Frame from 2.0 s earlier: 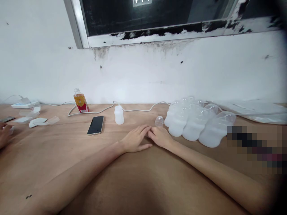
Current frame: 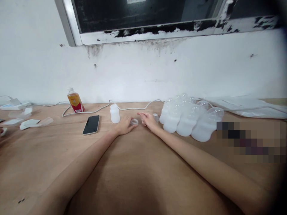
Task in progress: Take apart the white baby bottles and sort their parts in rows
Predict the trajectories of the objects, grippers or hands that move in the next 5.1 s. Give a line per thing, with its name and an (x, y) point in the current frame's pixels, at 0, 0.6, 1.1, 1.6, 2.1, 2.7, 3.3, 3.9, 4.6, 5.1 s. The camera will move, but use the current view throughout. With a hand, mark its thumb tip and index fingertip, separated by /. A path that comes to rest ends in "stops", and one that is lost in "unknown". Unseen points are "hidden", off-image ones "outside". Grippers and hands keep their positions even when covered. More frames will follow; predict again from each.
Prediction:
white baby bottle body: hidden hidden hidden hidden hidden (166, 117) (140, 113) (130, 130) (127, 128) (128, 128)
clear bottle nipple: (143, 122) (138, 119) stops
clear dome cap: hidden hidden hidden hidden hidden hidden (149, 105) (142, 112) hidden hidden
left hand: (136, 125)/(135, 120) (131, 122)/(132, 117) (131, 122)/(133, 118) (127, 117)/(129, 107) (119, 114)/(110, 104) (119, 115)/(112, 105) (146, 116)/(142, 107) (144, 121)/(143, 116) (137, 117)/(135, 120) (140, 122)/(137, 118)
right hand: (140, 114)/(138, 114) (139, 120)/(138, 117) (139, 120)/(138, 118) (147, 117)/(143, 112) (152, 117)/(149, 115) (163, 106)/(163, 99) (142, 104)/(144, 103) (139, 108)/(138, 111) (145, 116)/(148, 110) (145, 112)/(149, 106)

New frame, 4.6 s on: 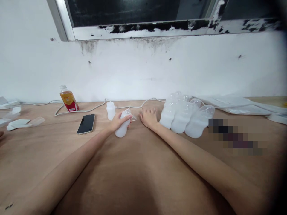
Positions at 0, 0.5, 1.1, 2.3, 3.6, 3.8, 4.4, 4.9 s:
white baby bottle body: (122, 127) (123, 126) (129, 127) (121, 137) (100, 113) stops
translucent screw ring: (127, 114) (128, 115) (138, 120) (139, 125) (134, 135) (134, 136) (133, 136) (131, 133)
clear bottle nipple: (129, 110) (129, 111) (141, 118) (143, 124) (134, 132) (134, 132) (134, 132) (137, 127)
left hand: (133, 116)/(130, 118) (135, 120)/(132, 116) (140, 132)/(139, 116) (137, 139)/(139, 121) (105, 108)/(101, 105) (105, 108)/(103, 106) (100, 100)/(95, 97) (137, 135)/(137, 129)
right hand: (141, 114)/(144, 108) (141, 111)/(144, 104) (131, 118)/(139, 120) (140, 128)/(136, 128) (135, 134)/(131, 130) (134, 134)/(132, 128) (133, 133)/(136, 133) (135, 129)/(135, 130)

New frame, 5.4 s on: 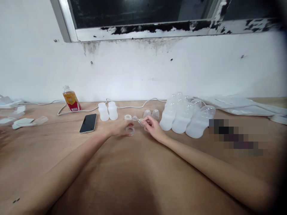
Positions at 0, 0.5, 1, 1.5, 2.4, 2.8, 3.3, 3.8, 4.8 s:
white baby bottle body: (167, 121) (167, 121) (167, 121) (167, 121) (138, 137) (120, 127) (124, 127) (134, 137) (130, 133)
translucent screw ring: (130, 130) (122, 119) hidden hidden (122, 117) stops
translucent screw ring: hidden hidden hidden hidden hidden (125, 122) (128, 119) (141, 135) (141, 130)
clear bottle nipple: hidden hidden hidden hidden hidden (127, 120) (130, 115) (144, 134) (144, 128)
clear dome cap: hidden hidden hidden hidden (148, 132) (162, 125) (160, 120) stops
left hand: (131, 133)/(133, 126) (121, 122)/(123, 121) (123, 120)/(124, 119) (126, 120)/(126, 116) (148, 141)/(144, 130) (134, 128)/(130, 119) (133, 129)/(129, 117) (137, 140)/(137, 132) (133, 142)/(131, 127)
right hand: (142, 121)/(144, 124) (141, 117)/(143, 118) (142, 117)/(143, 119) (156, 107)/(163, 100) (143, 136)/(144, 132) (160, 129)/(158, 119) (158, 119)/(159, 111) (137, 134)/(136, 134) (141, 129)/(139, 131)

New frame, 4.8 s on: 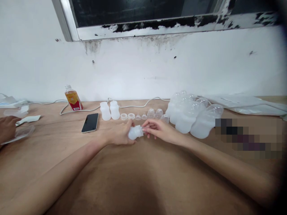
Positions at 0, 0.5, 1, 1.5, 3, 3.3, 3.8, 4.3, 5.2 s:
white baby bottle body: (133, 133) (102, 123) (104, 119) stops
white baby bottle body: (185, 122) (185, 122) (185, 122) (185, 122) (185, 123) (173, 128) (139, 130) (132, 134) (135, 128)
translucent screw ring: (143, 130) (149, 132) (149, 132) (141, 129) (132, 121) stops
clear bottle nipple: (147, 128) (150, 129) (150, 129) (143, 127) (141, 122) stops
clear dome cap: hidden hidden hidden (196, 107) hidden (181, 107) (149, 123) (146, 119) hidden
left hand: (136, 143)/(133, 127) (106, 122)/(103, 112) (106, 120)/(99, 104) (144, 134)/(144, 127) (133, 123)/(129, 116) (144, 120)/(140, 108) (150, 129)/(146, 123) (149, 127)/(146, 123) (146, 135)/(140, 118)
right hand: (144, 129)/(142, 131) (150, 130)/(148, 129) (149, 131)/(149, 129) (143, 129)/(142, 128) (185, 112)/(191, 107) (174, 114)/(176, 111) (149, 124)/(145, 122) (146, 122)/(141, 119) (144, 117)/(143, 119)

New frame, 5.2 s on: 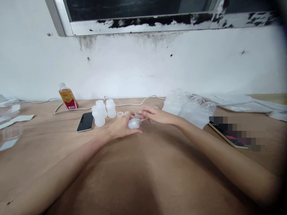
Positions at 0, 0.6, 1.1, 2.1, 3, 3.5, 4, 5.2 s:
white baby bottle body: (130, 126) (130, 126) (126, 127) (110, 117) (109, 115) stops
translucent screw ring: (136, 122) (135, 122) (141, 118) (141, 133) (136, 135) (124, 129) (122, 122) hidden
clear bottle nipple: (139, 119) (137, 118) (145, 116) (141, 129) (137, 129) (144, 121) stops
left hand: (142, 133)/(136, 116) (140, 135)/(134, 116) (138, 134)/(134, 120) (110, 112)/(110, 105) (138, 140)/(136, 128) (122, 132)/(124, 126) (119, 124)/(122, 121) (127, 126)/(130, 120)
right hand: (140, 115)/(139, 117) (138, 117)/(135, 114) (141, 121)/(139, 118) (142, 133)/(143, 131) (138, 132)/(136, 132) (145, 122)/(146, 120) (145, 120)/(144, 115) (146, 115)/(143, 116)

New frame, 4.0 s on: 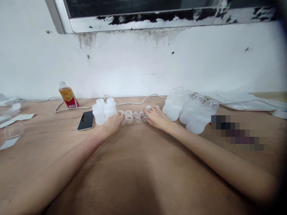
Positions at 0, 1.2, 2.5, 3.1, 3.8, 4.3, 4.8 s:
white baby bottle body: (173, 111) (173, 111) (173, 111) (173, 111) (167, 112) (127, 129) (122, 128)
clear dome cap: hidden hidden hidden hidden (176, 94) (145, 110) (167, 124)
translucent screw ring: hidden hidden hidden hidden hidden (140, 114) (128, 117)
left hand: (120, 123)/(123, 119) (128, 125)/(131, 119) (127, 125)/(130, 120) (129, 122)/(131, 117) (142, 119)/(143, 108) (145, 122)/(142, 113) (137, 119)/(133, 114)
right hand: (146, 119)/(145, 114) (147, 114)/(144, 115) (155, 114)/(153, 110) (155, 115)/(152, 110) (164, 100)/(172, 95) (139, 110)/(140, 109) (165, 128)/(164, 125)

